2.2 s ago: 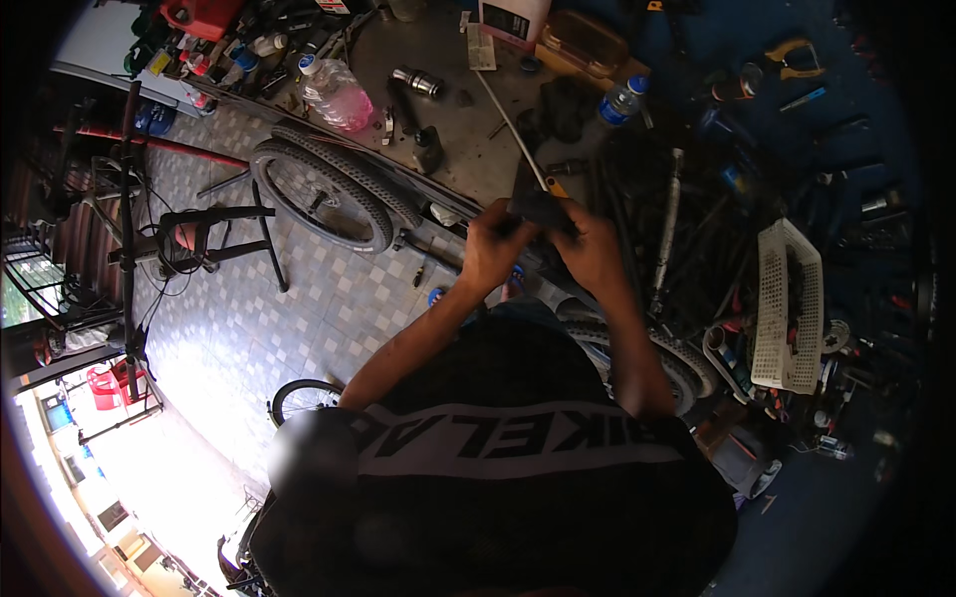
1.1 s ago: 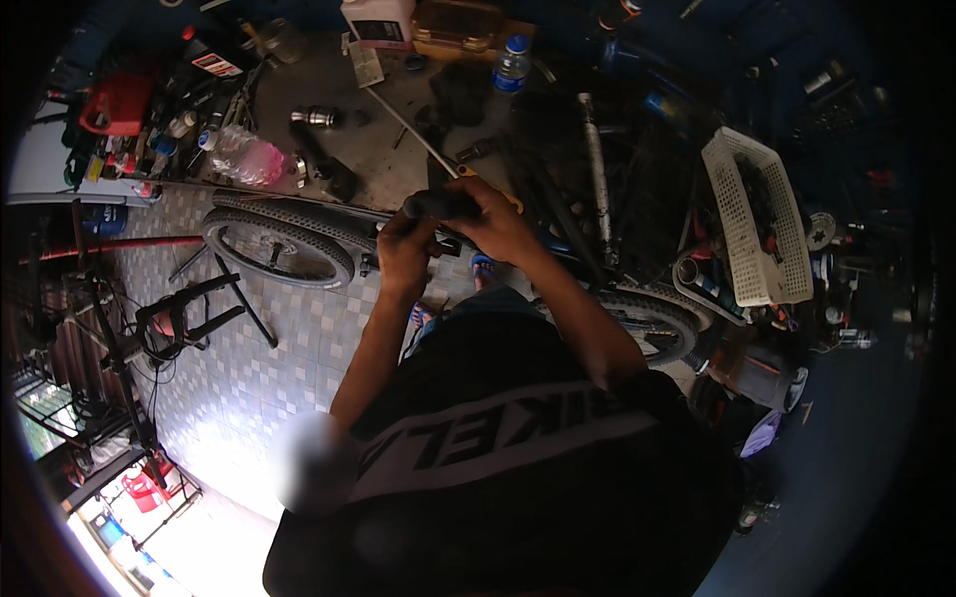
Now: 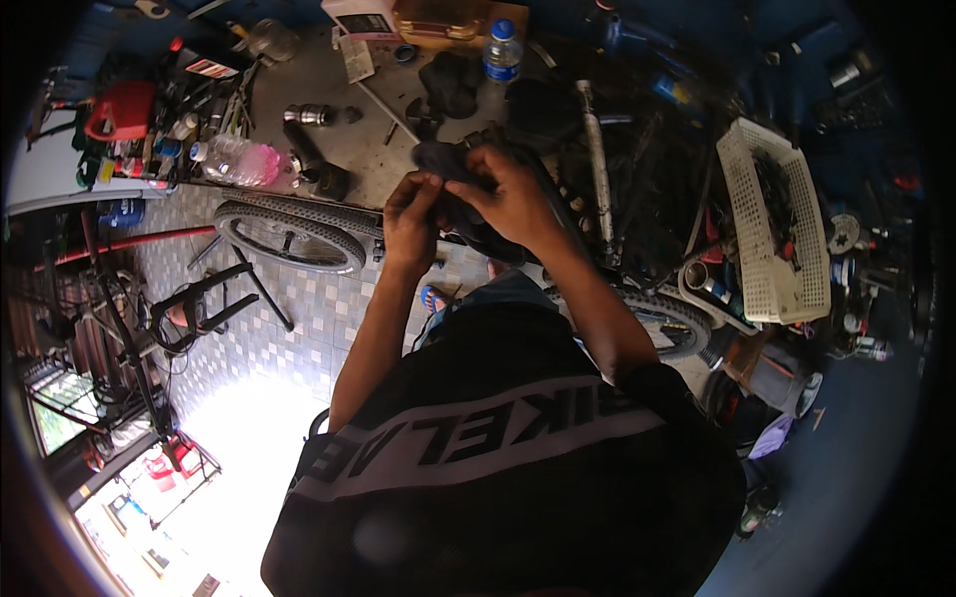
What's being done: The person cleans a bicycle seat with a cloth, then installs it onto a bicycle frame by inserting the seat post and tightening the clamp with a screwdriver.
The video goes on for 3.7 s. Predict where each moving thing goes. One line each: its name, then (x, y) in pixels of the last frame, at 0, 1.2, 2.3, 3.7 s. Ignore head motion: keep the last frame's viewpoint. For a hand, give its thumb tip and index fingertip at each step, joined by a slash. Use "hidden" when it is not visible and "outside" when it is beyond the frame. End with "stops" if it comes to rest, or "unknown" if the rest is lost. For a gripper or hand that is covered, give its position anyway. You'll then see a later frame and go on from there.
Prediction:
dark grey cloth: (447, 167) hidden hidden (395, 149)
black bicycle saddle: (542, 107) (550, 93) (551, 78) (551, 78)
left hand: (433, 179)/(438, 182) (493, 180)/(489, 188) (544, 143)/(538, 133) (407, 175)/(414, 174)
right hand: (451, 186)/(460, 168) (565, 104)/(568, 77) (667, 212)/(684, 205) (406, 166)/(402, 117)

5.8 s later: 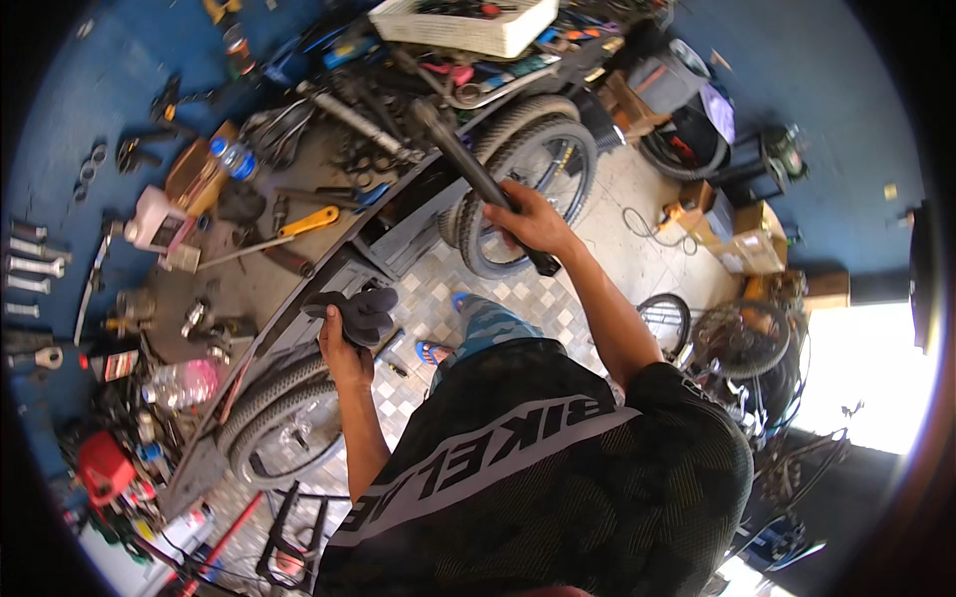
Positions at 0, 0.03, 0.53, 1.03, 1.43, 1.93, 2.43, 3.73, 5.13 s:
dark grey cloth: (358, 315) (367, 305) (573, 238) (669, 200) (665, 145) (626, 155) (645, 141) (660, 167) (570, 328)
long black tube: (482, 184) (507, 193) (648, 313) (659, 253) (656, 166) (622, 137) (673, 145) hidden hidden
black plastic basket: (593, 119) (593, 119) (593, 119) (593, 119) (593, 119) (598, 121) (662, 158) (659, 173) (659, 173)
left hand: (328, 305)/(346, 296) (336, 297)/(354, 290) (563, 212)/(568, 223) (663, 171)/(661, 185) (658, 132)/(656, 144) (628, 144)/(616, 158) (648, 138)/(644, 150) (667, 168)/(666, 179) (561, 341)/(565, 334)
right hand: (485, 210)/(488, 196) (507, 222)/(509, 209) (629, 310)/(630, 321) (645, 274)/(644, 273) (648, 193)/(648, 197) (607, 143)/(608, 139) (679, 168)/(678, 160) (615, 161)/(609, 150) (376, 158)/(360, 125)

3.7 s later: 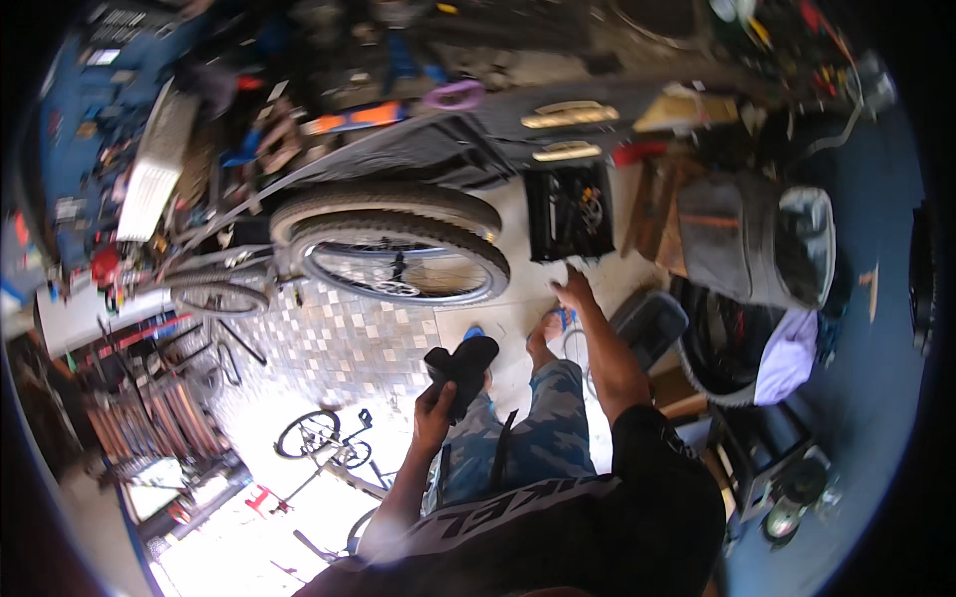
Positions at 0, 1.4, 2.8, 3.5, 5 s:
dark grey cloth: (462, 370) (225, 391) (220, 373) (233, 331) (316, 371)
silver metal tube: hidden (167, 188) (175, 178) (371, 359) (571, 257)
left hand: (451, 384)/(459, 388) (214, 391)/(228, 391) (208, 369)/(221, 371) (214, 322)/(226, 328) (292, 372)/(304, 379)
right hand: (548, 282)/(567, 259) (182, 218)/(177, 191) (168, 184)/(176, 178) (366, 363)/(379, 361) (558, 282)/(575, 263)

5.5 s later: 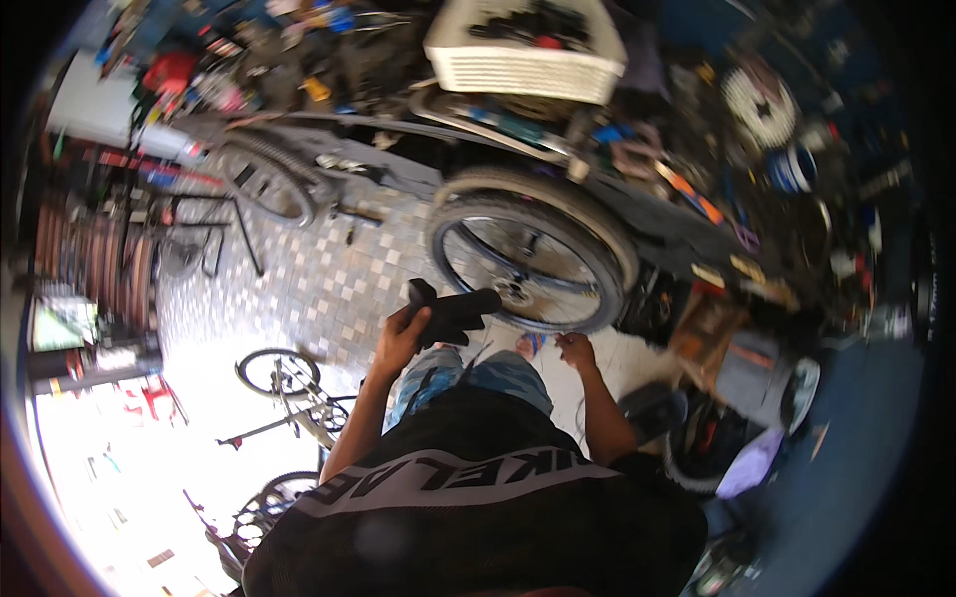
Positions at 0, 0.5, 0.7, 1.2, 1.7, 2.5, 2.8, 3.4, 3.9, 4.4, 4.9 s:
dark grey cloth: (453, 313) (299, 260) (263, 239) (239, 169) (215, 129) (177, 185) (207, 156) (179, 178) (191, 156) (177, 180) (192, 174)
left hand: (427, 310)/(432, 317) (269, 247)/(287, 252) (236, 230)/(255, 233) (221, 170)/(232, 172) (207, 143)/(216, 139) (192, 182)/(197, 178) (174, 194)/(179, 195) (177, 183)/(185, 182) (170, 196)/(176, 199) (170, 192)/(175, 197) (177, 188)/(179, 191)
right hand: (551, 335)/(556, 344) (306, 238)/(321, 240) (258, 215)/(275, 224) (232, 139)/(238, 142) (208, 133)/(212, 117) (193, 178)/(180, 179) (198, 131)/(204, 131) (172, 178)/(173, 165) (181, 136)/(186, 137) (167, 171)/(169, 167) (176, 159)/(183, 161)

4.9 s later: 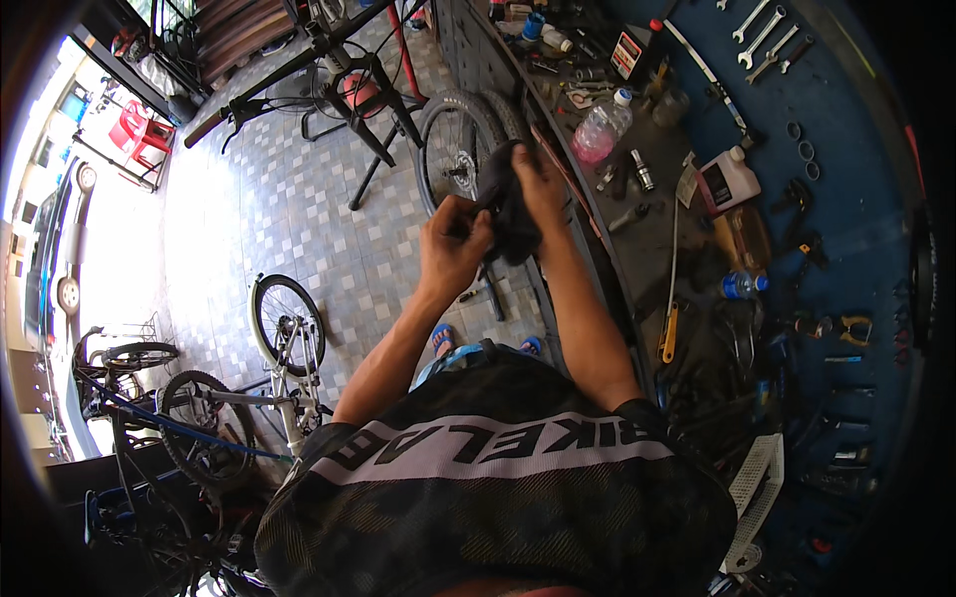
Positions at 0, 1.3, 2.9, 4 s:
dark grey cloth: (506, 201) (486, 216) (503, 252) (604, 272)
small black brake pads: (463, 224) (457, 190) (479, 207) (536, 246)
left hand: (484, 213)/(478, 215) (468, 202)/(459, 222) (488, 221)/(490, 241) (528, 216)/(547, 231)
right hand: (516, 150)/(511, 152) (483, 200)/(484, 188) (515, 194)/(509, 200) (620, 246)/(632, 237)

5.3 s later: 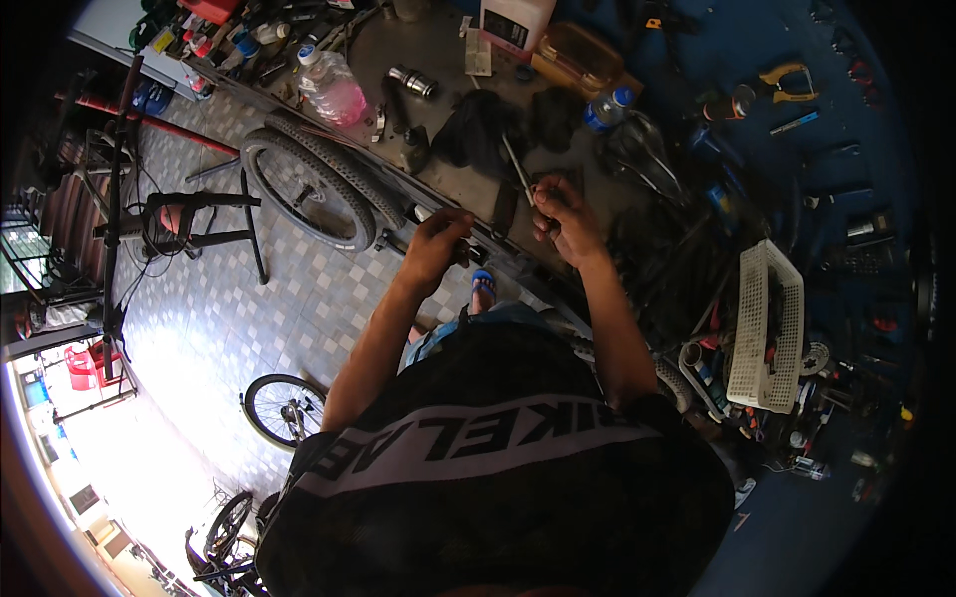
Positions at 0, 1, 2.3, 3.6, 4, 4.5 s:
small black brake pads: (468, 249) (499, 205) (496, 195) (520, 189) stops
left hand: (464, 218)/(471, 219) (485, 165)/(523, 166) (475, 186)/(491, 171) (507, 193)/(519, 211) (507, 189)/(514, 208) (495, 186)/(511, 203)
right hand: (536, 193)/(537, 194) (659, 170)/(668, 164) (541, 193)/(539, 181) (552, 184)/(551, 173) (528, 188)/(529, 168) (534, 190)/(526, 174)

